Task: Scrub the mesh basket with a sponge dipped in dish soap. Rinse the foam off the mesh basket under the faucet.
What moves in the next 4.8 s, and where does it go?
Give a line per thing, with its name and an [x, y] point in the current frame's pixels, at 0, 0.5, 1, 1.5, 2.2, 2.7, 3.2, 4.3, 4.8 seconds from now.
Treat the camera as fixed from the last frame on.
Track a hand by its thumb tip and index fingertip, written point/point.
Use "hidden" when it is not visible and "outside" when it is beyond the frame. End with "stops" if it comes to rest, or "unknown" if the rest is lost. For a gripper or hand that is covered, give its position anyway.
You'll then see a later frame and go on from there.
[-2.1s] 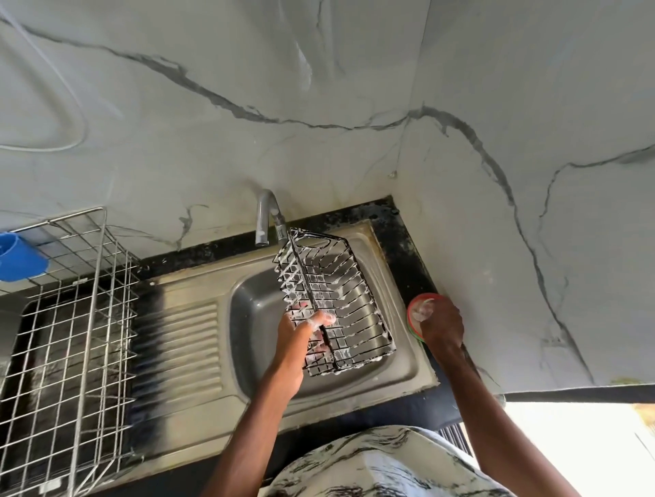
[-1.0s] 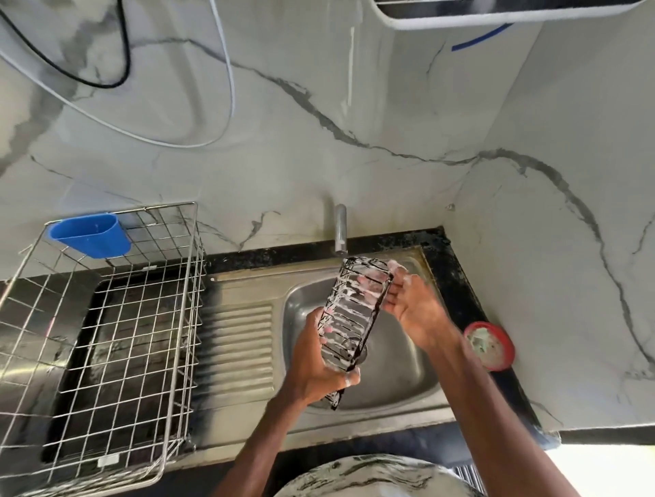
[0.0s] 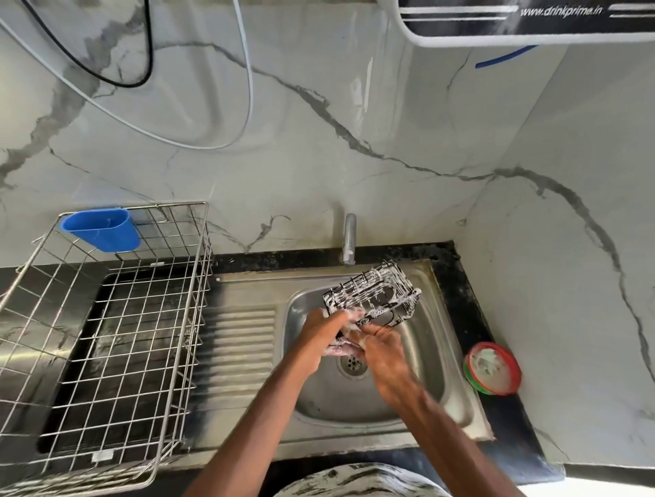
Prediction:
black wire mesh basket: [370, 299] [355, 317] [357, 331] [341, 315] [335, 313] [332, 312] [329, 317] [337, 317] [339, 319]
left hand: [364, 313]/[352, 325] [343, 309]/[316, 297] [350, 296]/[325, 300] [325, 299]/[342, 299] [323, 294]/[339, 297] [320, 293]/[336, 296] [315, 296]/[333, 299] [327, 287]/[343, 290] [333, 282]/[345, 291]
right hand: [348, 338]/[339, 334] [385, 319]/[391, 310] [367, 315]/[378, 316] [354, 306]/[362, 302] [344, 252]/[347, 260] [343, 264]/[341, 265] [348, 266]/[340, 267] [333, 278]/[338, 266] [341, 258]/[348, 280]

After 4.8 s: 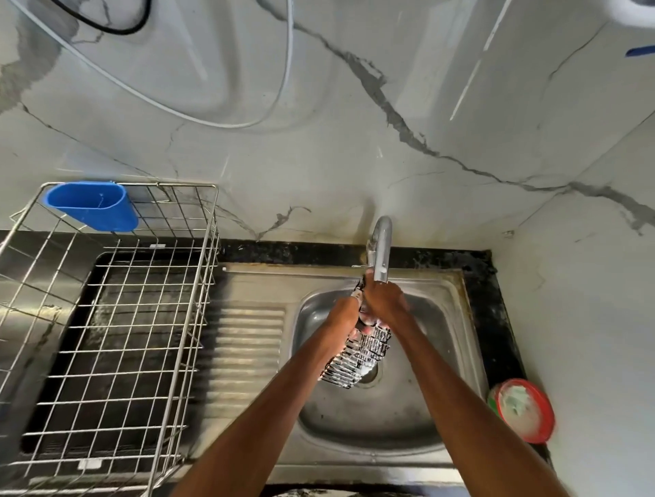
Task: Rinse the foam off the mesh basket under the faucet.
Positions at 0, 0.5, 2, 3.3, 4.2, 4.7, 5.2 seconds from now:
black wire mesh basket: [359, 341] [355, 345] [356, 321] [352, 332] [350, 317] [356, 325] [375, 312]
left hand: [357, 299]/[371, 312] [348, 302]/[365, 312] [349, 300]/[361, 305] [337, 294]/[353, 306] [336, 284]/[359, 297] [358, 284]/[375, 304] [382, 291]/[372, 307]
right hand: [368, 270]/[372, 293] [358, 288]/[365, 275] [349, 308]/[352, 277] [337, 282]/[351, 264] [352, 332]/[368, 296] [362, 286]/[371, 284] [391, 304]/[402, 304]

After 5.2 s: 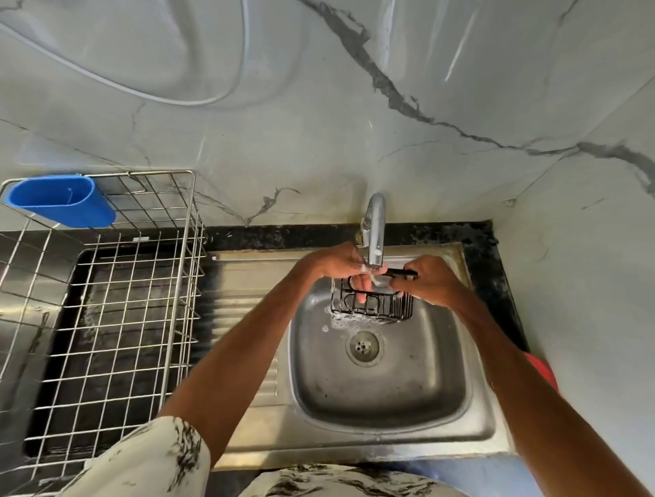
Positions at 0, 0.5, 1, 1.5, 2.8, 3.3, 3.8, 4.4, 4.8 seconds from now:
black wire mesh basket: [372, 295] [385, 327] [381, 330] [378, 326] [374, 316] [370, 323] [356, 314] [347, 308] [348, 308]
left hand: [378, 274]/[369, 290] [370, 263]/[373, 263] [379, 283]/[377, 267] [376, 268]/[369, 286] [372, 266]/[372, 269] [368, 277]/[367, 263] [338, 259]/[337, 270] [324, 259]/[322, 248] [342, 276]/[345, 270]
right hand: [389, 286]/[400, 286] [387, 290]/[385, 300] [398, 292]/[388, 305] [388, 292]/[377, 305] [403, 296]/[388, 298] [386, 296]/[374, 306] [370, 285]/[357, 296] [354, 267]/[353, 281] [340, 260]/[361, 284]

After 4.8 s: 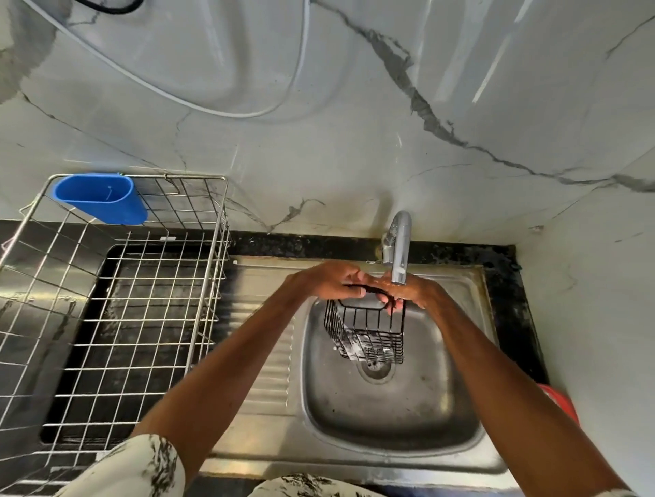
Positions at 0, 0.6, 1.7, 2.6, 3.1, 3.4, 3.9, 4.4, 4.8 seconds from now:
black wire mesh basket: [365, 324] [373, 333] [372, 317] [375, 311] [368, 302] [368, 303] [370, 304] [367, 304] [373, 314]
left hand: [361, 291]/[365, 285] [375, 303]/[382, 309] [352, 294]/[359, 293] unknown
right hand: [362, 274]/[381, 300] [372, 256]/[372, 281] [377, 302]/[367, 298] [387, 292]/[378, 282] [377, 331]/[390, 298] [386, 318]/[392, 289] [366, 326]/[385, 291] [352, 322]/[369, 277] [372, 324]/[377, 292]

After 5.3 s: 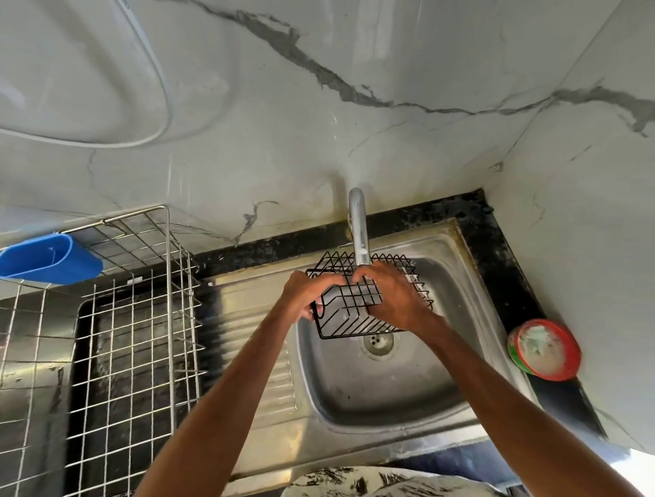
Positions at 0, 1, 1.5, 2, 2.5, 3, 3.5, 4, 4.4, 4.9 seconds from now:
black wire mesh basket: [366, 296] [362, 282] [361, 286] [355, 285] [346, 286] [340, 288] [329, 299] [339, 303] [341, 298] [343, 300]
left hand: [347, 281]/[322, 288] [335, 255]/[315, 276] [353, 249]/[329, 268] [345, 241]/[315, 259] [337, 246]/[308, 260] [331, 253]/[303, 266] [311, 271]/[282, 300] [320, 278]/[282, 295] [318, 276]/[298, 304] [315, 276]/[296, 308]
right hand: [370, 308]/[353, 279] [338, 285]/[349, 258] [350, 312]/[368, 276] [320, 289]/[343, 249] [349, 307]/[373, 279] [338, 307]/[360, 272] [349, 295]/[347, 270] [368, 282]/[357, 281] [361, 269]/[347, 264] [332, 339]/[332, 294]

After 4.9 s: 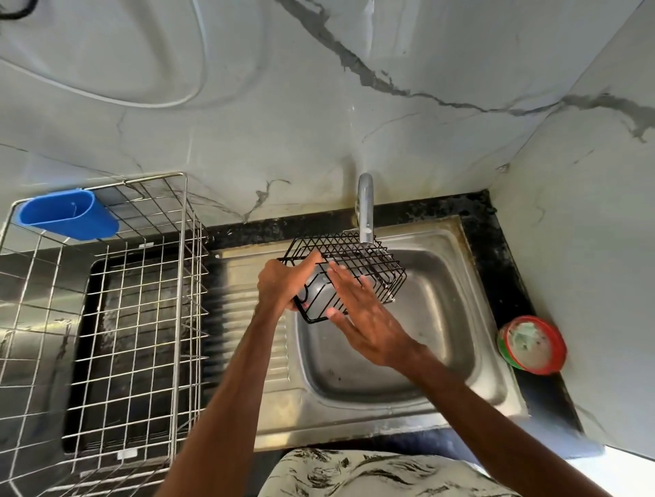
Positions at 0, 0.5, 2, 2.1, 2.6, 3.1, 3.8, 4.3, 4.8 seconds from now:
black wire mesh basket: [344, 276] [329, 279] [330, 287] [332, 288] [332, 284] [330, 279] [330, 285] [317, 283] [326, 278]
left hand: [320, 251]/[299, 280] [304, 260]/[287, 288] [315, 276]/[291, 294] [316, 277]/[292, 295] [313, 272]/[292, 292] [311, 264]/[288, 283] [317, 266]/[292, 285] [296, 267]/[274, 287] [305, 260]/[283, 281]
right hand: [331, 308]/[334, 267] [321, 317]/[331, 273] [367, 284]/[371, 257] [385, 282]/[391, 265] [338, 291]/[343, 256] [376, 261]/[381, 261] [384, 278]/[381, 271] [370, 264]/[371, 253] [319, 280]/[329, 247]

